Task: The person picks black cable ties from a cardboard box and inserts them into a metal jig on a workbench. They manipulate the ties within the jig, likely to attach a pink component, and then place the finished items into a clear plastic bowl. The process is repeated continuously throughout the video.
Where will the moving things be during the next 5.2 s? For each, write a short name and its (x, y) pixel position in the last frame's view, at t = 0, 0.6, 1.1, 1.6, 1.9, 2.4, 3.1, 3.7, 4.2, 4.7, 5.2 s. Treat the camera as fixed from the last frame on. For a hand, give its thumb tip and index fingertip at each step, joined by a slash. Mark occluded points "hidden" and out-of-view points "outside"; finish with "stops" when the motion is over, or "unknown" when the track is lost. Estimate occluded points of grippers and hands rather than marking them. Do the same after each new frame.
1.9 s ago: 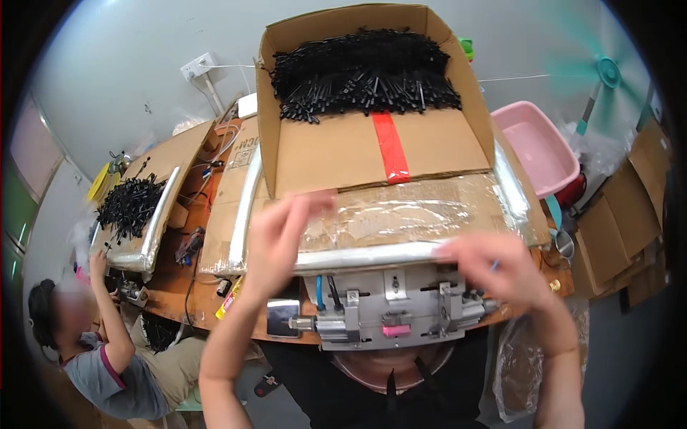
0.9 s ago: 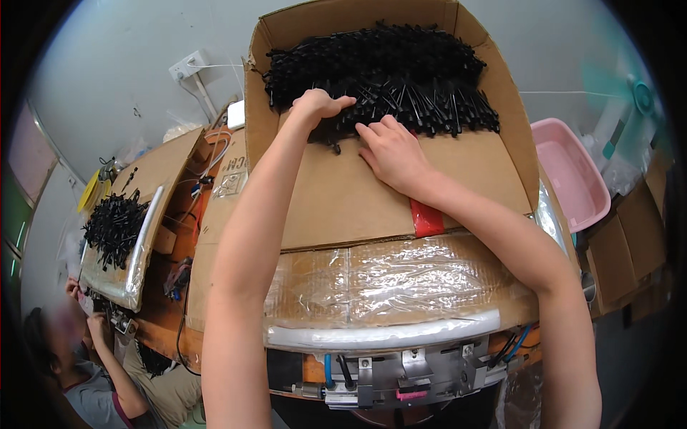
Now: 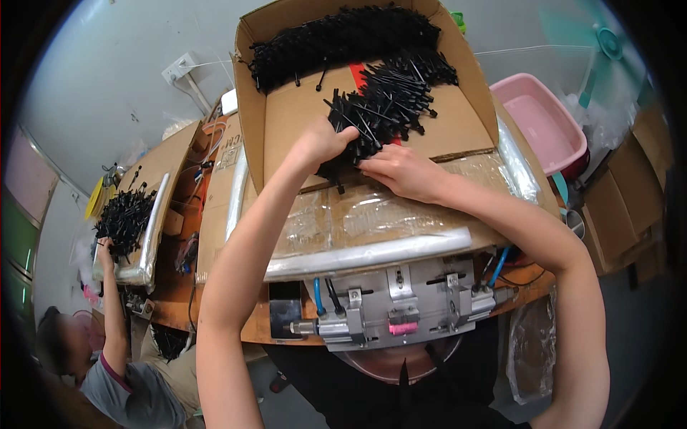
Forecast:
bunch of black cable ties: (370, 120) (385, 146) (374, 155) stops
black cable tie: hidden hidden hidden hidden (345, 217) (309, 219) (404, 318) (405, 320) hidden hidden hidden
black cable tie: hidden hidden hidden hidden (414, 145) (463, 153) (553, 177) (451, 308) (412, 315) (404, 354) (404, 354)
left hand: (356, 134)/(339, 134) (372, 157)/(321, 152) (360, 226)/(358, 214) (338, 227)/(338, 215) (322, 233)/(324, 224) (309, 252)/(308, 239) (405, 350)/(407, 320) (405, 360)/(402, 327) (394, 370)/(387, 340) (378, 418)/(380, 412) (385, 418)/(398, 410)
right hand: (367, 176)/(361, 169) (438, 200)/(436, 196) (404, 380)/(408, 373) (435, 218)/(439, 210) (430, 176)/(433, 167) (475, 135)/(462, 114) (576, 231)/(557, 207) (438, 345)/(444, 318) (407, 354)/(404, 324) (463, 401)/(473, 392) (451, 415)/(447, 410)

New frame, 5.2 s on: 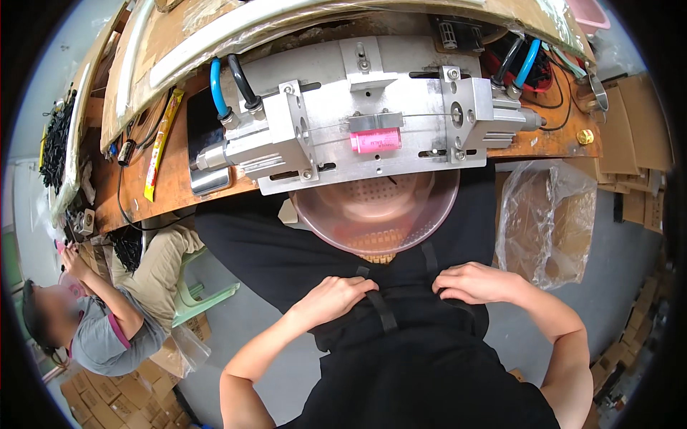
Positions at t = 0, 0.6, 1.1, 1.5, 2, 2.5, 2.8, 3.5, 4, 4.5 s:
black cable tie: outside outside outside outside (372, 135) (378, 133) (383, 149) hidden hidden hidden
black cable tie: hidden hidden outside outside hidden outside (397, 143) (381, 166) hidden hidden
left hand: (361, 298)/(376, 287) (360, 280)/(382, 256) (249, 3)/outside (194, 53)/(195, 31) (360, 203)/(371, 145) (376, 199)/(380, 137) (362, 228)/(355, 163) outside outside outside
right hand: (444, 299)/(440, 291) (433, 270)/(411, 257) outside outside unknown

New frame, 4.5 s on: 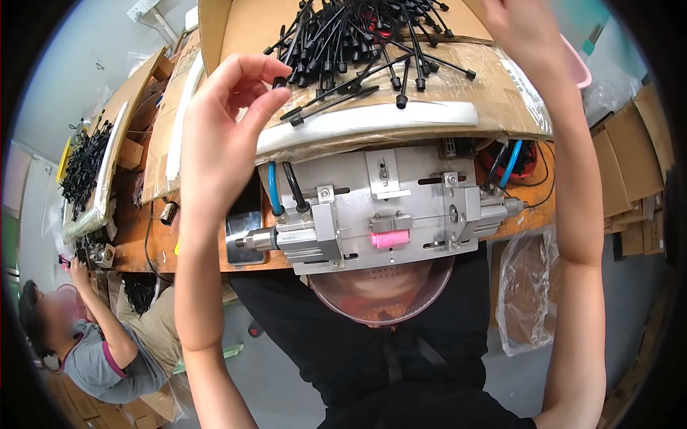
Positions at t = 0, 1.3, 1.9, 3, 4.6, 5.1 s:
black cable tie: (334, 104) (344, 100) (333, 103) (396, 232) hidden hidden
black cable tie: hidden hidden hidden hidden (392, 214) (432, 223)
left hand: (283, 95)/(281, 62) (294, 104)/(302, 105) (295, 117)/(306, 113) (384, 284)/(396, 238) (384, 277)/(368, 246) (407, 288)/(418, 255)
right hand: outside (393, 279)/(393, 240) (363, 71)/(364, 66) (444, 4)/outside (401, 186)/(383, 167) (448, 193)/(441, 191)

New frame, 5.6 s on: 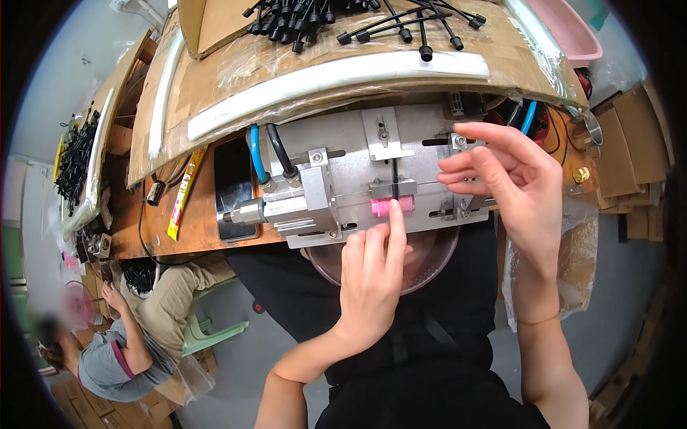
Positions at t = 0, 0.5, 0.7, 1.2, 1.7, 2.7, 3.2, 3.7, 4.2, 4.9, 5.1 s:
black cable tie: hidden hidden hidden (316, 43) (397, 197) hidden hidden hidden hidden hidden hidden
black cable tie: hidden hidden hidden (342, 4) (547, 20) (398, 211) hidden hidden hidden hidden hidden
black cable tie: hidden hidden hidden hidden (400, 29) (379, 98) (394, 195) hidden hidden hidden hidden
black cable tie: hidden hidden hidden hidden (442, 18) (442, 18) (445, 8) (405, 211) (391, 206) hidden hidden
black cable tie: hidden hidden hidden hidden (386, 17) (386, 17) (386, 17) (372, 81) (357, 150) (397, 201) hidden
black cable tie: hidden hidden hidden hidden hidden hidden hidden hidden hidden (451, 216) (398, 209)
left hand: (397, 251)/(397, 202) (399, 252)/(398, 198) (358, 71)/(376, 47) (279, 82)/(292, 60) (397, 249)/(400, 203) (372, 194)/(392, 133) (387, 255)/(397, 203) (420, 41)/(406, 36) (345, 244)/(366, 172) (335, 134)/(355, 101) (323, 47)/(324, 30)
right hand: (471, 150)/(454, 129) (502, 166)/(488, 143) (471, 41)/(457, 28) (368, 3)/(374, 4) (594, 69)/(557, 24) (412, 245)/(417, 190) (466, 26)/(458, 24) (407, 257)/(406, 214) (450, 44)/(448, 17) (430, 247)/(430, 216) (404, 253)/(401, 216)

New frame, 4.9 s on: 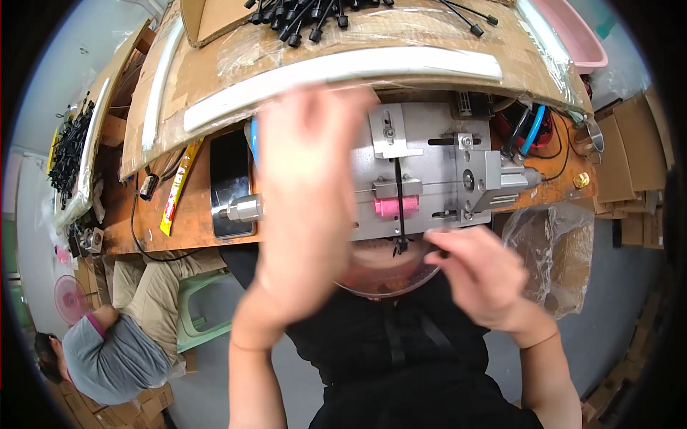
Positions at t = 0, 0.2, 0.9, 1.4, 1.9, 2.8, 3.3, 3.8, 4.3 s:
black cable tie: (456, 220) (398, 210) hidden hidden hidden hidden hidden hidden hidden
black cable tie: hidden (321, 21) (391, 205) hidden hidden hidden hidden hidden hidden
black cable tie: hidden hidden hidden (454, 205) (394, 206) hidden hidden hidden hidden
black cable tie: hidden hidden hidden hidden outside (393, 198) (395, 223) hidden hidden
black cable tie: hidden hidden hidden hidden hidden (544, 2) (405, 211) (397, 203) hidden
black cable tie: hidden hidden (319, 36) (319, 36) (319, 36) (319, 36) (337, 32) (339, 65) (399, 196)
left hand: (336, 131)/(359, 95) (324, 36)/(327, 18) (376, 264)/(393, 211) (373, 220)/(388, 159) (315, 9)/outside (401, 250)/(401, 201) (276, 43)/(296, 23) (295, 164)/(332, 95) (388, 254)/(405, 202)
right hand: (433, 252)/(437, 221) (403, 255)/(402, 219) (457, 1)/outside (444, 252)/(453, 215) (397, 254)/(397, 211) (567, 28)/(554, 15) (406, 256)/(409, 215) (421, 68)/(421, 34) (507, 28)/(494, 16)

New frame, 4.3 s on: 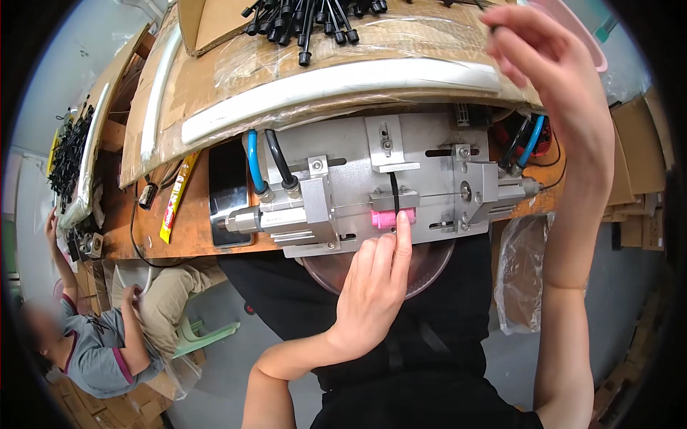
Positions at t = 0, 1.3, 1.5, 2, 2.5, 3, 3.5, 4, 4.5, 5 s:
black cable tie: (483, 13) (385, 218) hidden hidden hidden hidden hidden hidden hidden hidden
black cable tie: (308, 32) (308, 32) (299, 22) (299, 76) (394, 207) (393, 215) (393, 215) (393, 215) hidden hidden
black cable tie: hidden hidden hidden (364, 23) (268, 158) (257, 178) (246, 197) (231, 178) (199, 138) (393, 205)
left hand: (385, 262)/(401, 212) (294, 170)/(295, 120) (312, 58)/(307, 48) (293, 135)/(304, 56) (386, 263)/(401, 212) (386, 280)/(413, 235) (241, 211)/(249, 186) (202, 206)/(199, 198) (202, 197)/(183, 169) (399, 254)/(397, 212)
right hand: (501, 41)/(489, 28) (408, 175)/(390, 137) (333, 27)/(347, 10) (400, 46)/(396, 30) (417, 16)/(415, 5) (497, 57)/(488, 41) (510, 111)/(503, 98) (454, 39)/(456, 29) (434, 2)/outside (584, 63)/(563, 41)

